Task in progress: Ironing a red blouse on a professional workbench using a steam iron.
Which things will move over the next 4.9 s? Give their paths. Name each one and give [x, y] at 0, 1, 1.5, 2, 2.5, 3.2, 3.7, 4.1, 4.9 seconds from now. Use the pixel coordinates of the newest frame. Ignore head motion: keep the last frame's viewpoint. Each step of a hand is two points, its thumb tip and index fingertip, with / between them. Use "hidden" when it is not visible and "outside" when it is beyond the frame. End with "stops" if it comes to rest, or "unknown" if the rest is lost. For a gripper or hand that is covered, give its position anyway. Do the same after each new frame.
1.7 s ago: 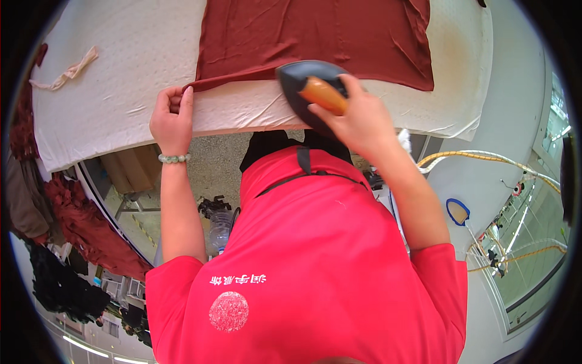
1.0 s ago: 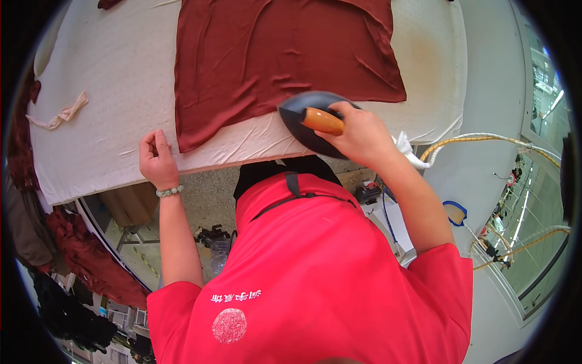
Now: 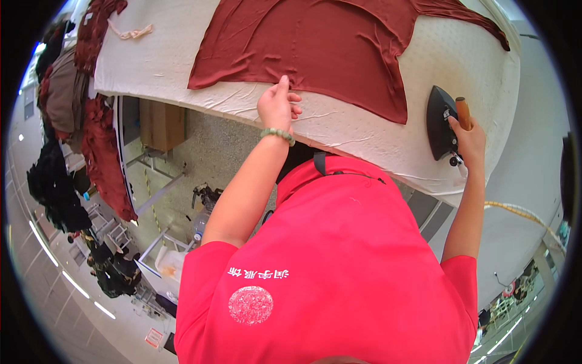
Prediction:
dark red blouse: [309, 33] [308, 37] [298, 40] [298, 41] [287, 39] [287, 39] [287, 39] [287, 46] [298, 47]
black steam iron with wooden handle: [447, 123] [453, 111] [454, 108] [453, 106] [378, 74] [329, 87] [358, 90] [341, 91] [325, 96]
left hand: [281, 77]/[289, 88] [288, 79]/[286, 92] [285, 83]/[287, 92] [289, 87]/[283, 93] [291, 98]/[278, 100] [266, 109]/[261, 110] [297, 92]/[293, 96] [293, 90]/[290, 100] [281, 94]/[280, 95]
right hand: [452, 113]/[459, 117] [457, 99]/[464, 109] [459, 98]/[464, 109] [460, 96]/[464, 109] [383, 70]/[391, 51] [342, 90]/[329, 70] [355, 91]/[371, 71] [342, 91]/[357, 74] [335, 102]/[336, 90]

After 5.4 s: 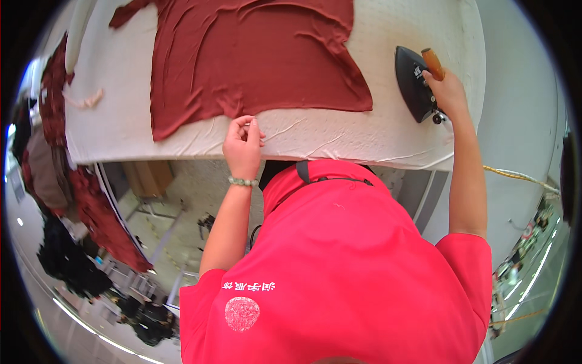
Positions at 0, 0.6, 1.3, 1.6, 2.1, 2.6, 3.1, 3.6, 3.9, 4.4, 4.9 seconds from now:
dark red blouse: [255, 45] [270, 33] [272, 19] [281, 27] [292, 19] [284, 13] [284, 13] [266, 34] stops
black steam iron with wooden handle: [420, 82] [418, 85] [418, 85] [418, 85] [418, 85] [418, 85] [401, 90] [368, 105] [366, 65] [376, 8] [408, 61]
left hand: [255, 121]/[254, 119] outside outside outside [330, 81]/[356, 64] [336, 145]/[361, 119] [342, 11]/[361, 10] outside outside outside [242, 131]/[242, 123]
right hand: [424, 74]/[433, 72] [362, 115]/[366, 119] [334, 120]/[337, 126] [349, 123]/[351, 130] [352, 121]/[352, 128] [412, 101]/[429, 97] [400, 104]/[411, 96] [366, 118]/[388, 109] [369, 73]/[385, 72] [384, 1]/[393, 14] [418, 52]/[427, 69]

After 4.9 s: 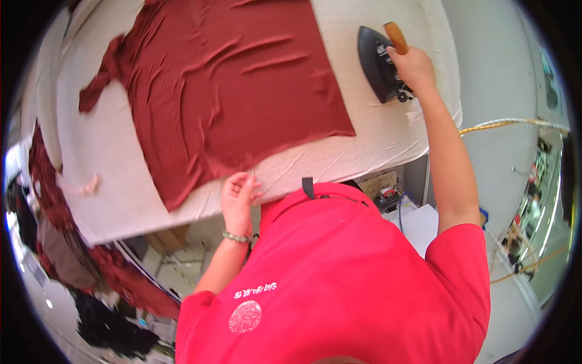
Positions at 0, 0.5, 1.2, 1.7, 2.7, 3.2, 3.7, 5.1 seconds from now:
dark red blouse: [232, 77] [221, 83] [221, 77] [216, 58] [203, 82] [212, 72] [219, 91] [185, 102]
black steam iron with wooden handle: [382, 62] [299, 123] [397, 92] [398, 91] [253, 99] [365, 86] stops
left hand: [248, 180]/[245, 172] [230, 156]/[235, 168] [216, 132]/[217, 126] [168, 184]/[150, 189] [167, 150]/[166, 145] [171, 154]/[168, 153] [178, 198]/[180, 191] [131, 75]/[129, 79]
right hand: [389, 49]/[401, 62] [309, 131]/[313, 106] [398, 83]/[408, 81] [404, 76]/[413, 68] [252, 88]/[262, 66] [331, 86]/[331, 60] [394, 87]/[391, 76] [210, 197]/[207, 196]

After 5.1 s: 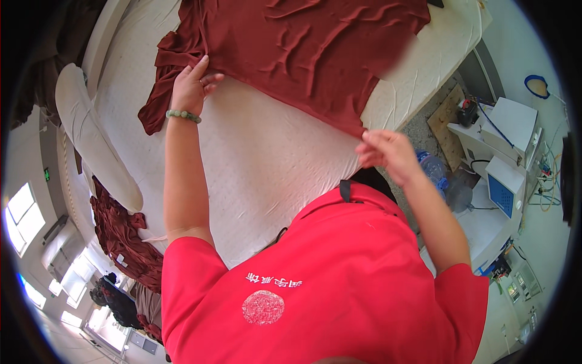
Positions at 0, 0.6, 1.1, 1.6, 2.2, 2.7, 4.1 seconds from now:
dark red blouse: [300, 41] [298, 52] [295, 59] [304, 52] stops
left hand: [206, 58]/[204, 64] [211, 65]/[203, 66] [210, 65]/[204, 65] [232, 79]/[213, 77] [283, 97]/[223, 69] [278, 94]/[224, 68] [336, 146]/[302, 108]
right hand: [371, 125]/[364, 129] [357, 144]/[354, 144] [351, 140]/[349, 147] [359, 119]/[364, 109] [257, 48]/[241, 31] [347, 116]/[343, 98] [402, 44]/[391, 22]

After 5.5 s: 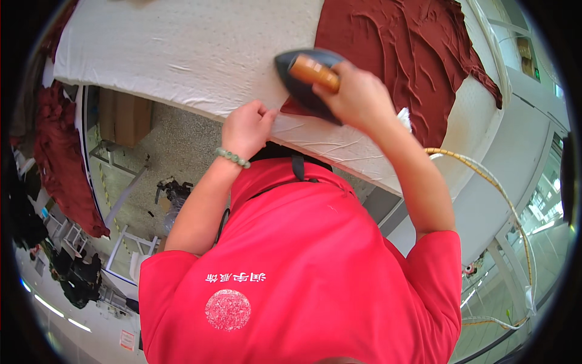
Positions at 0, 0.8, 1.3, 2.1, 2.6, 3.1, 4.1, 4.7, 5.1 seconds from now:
dark red blouse: [400, 55] [392, 35] [394, 26] [389, 66] [389, 66] [389, 66] [389, 66] [406, 70] [403, 100]
black steam iron with wooden handle: [314, 82] [336, 54] [330, 13] [326, 115] [324, 119] [327, 107] [443, 127] [462, 150] [462, 150]
left hand: [273, 112]/[264, 121] outside outside [293, 18]/[287, 18] [282, 104]/[272, 106] [280, 107]/[272, 109] [270, 92]/[263, 88] [284, 47]/[280, 53] [276, 126]/[271, 128]
right hand: [320, 88]/[337, 74] [334, 58]/[350, 59] [331, 14]/[348, 22] [316, 137]/[346, 117] [313, 137]/[347, 118] [316, 116]/[350, 106] [447, 130]/[453, 123] [431, 126]/[440, 125] [426, 179]/[421, 181]

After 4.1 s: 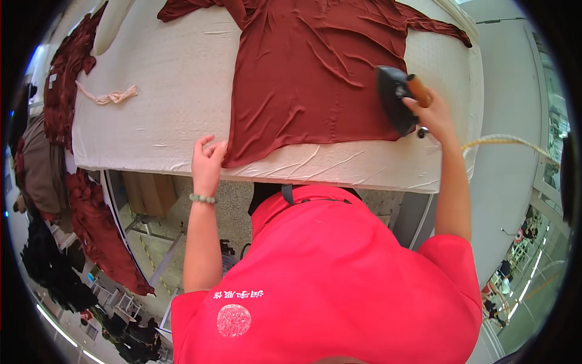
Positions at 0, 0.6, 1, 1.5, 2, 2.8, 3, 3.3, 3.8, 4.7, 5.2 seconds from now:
dark red blouse: [314, 64] [330, 66] [341, 96] [338, 108] [316, 108] [313, 124] [321, 118] [329, 113] [335, 100] [312, 170] [151, 302]
black steam iron with wooden handle: [402, 98] [448, 111] [448, 111] [443, 111] [362, 113] [342, 111] [419, 78] [438, 127] [442, 120] hidden hidden
left hand: [225, 143]/[222, 141] [222, 104]/[225, 109] [238, 168]/[238, 170] [255, 137]/[250, 138] [248, 149]/[255, 149] [225, 203]/[231, 204] [229, 218]/[232, 221] [232, 147]/[230, 135] [278, 37]/[263, 37] [269, 283]/[269, 262] [171, 326]/[169, 327]
right hand: [406, 99]/[413, 88] [399, 105]/[410, 99] [421, 160]/[419, 165] [451, 110]/[462, 103] [371, 107]/[377, 95] [350, 103]/[358, 95] [421, 77]/[428, 83] [441, 122]/[446, 127] [450, 114]/[455, 114] [362, 57]/[333, 37] [85, 230]/[72, 239]

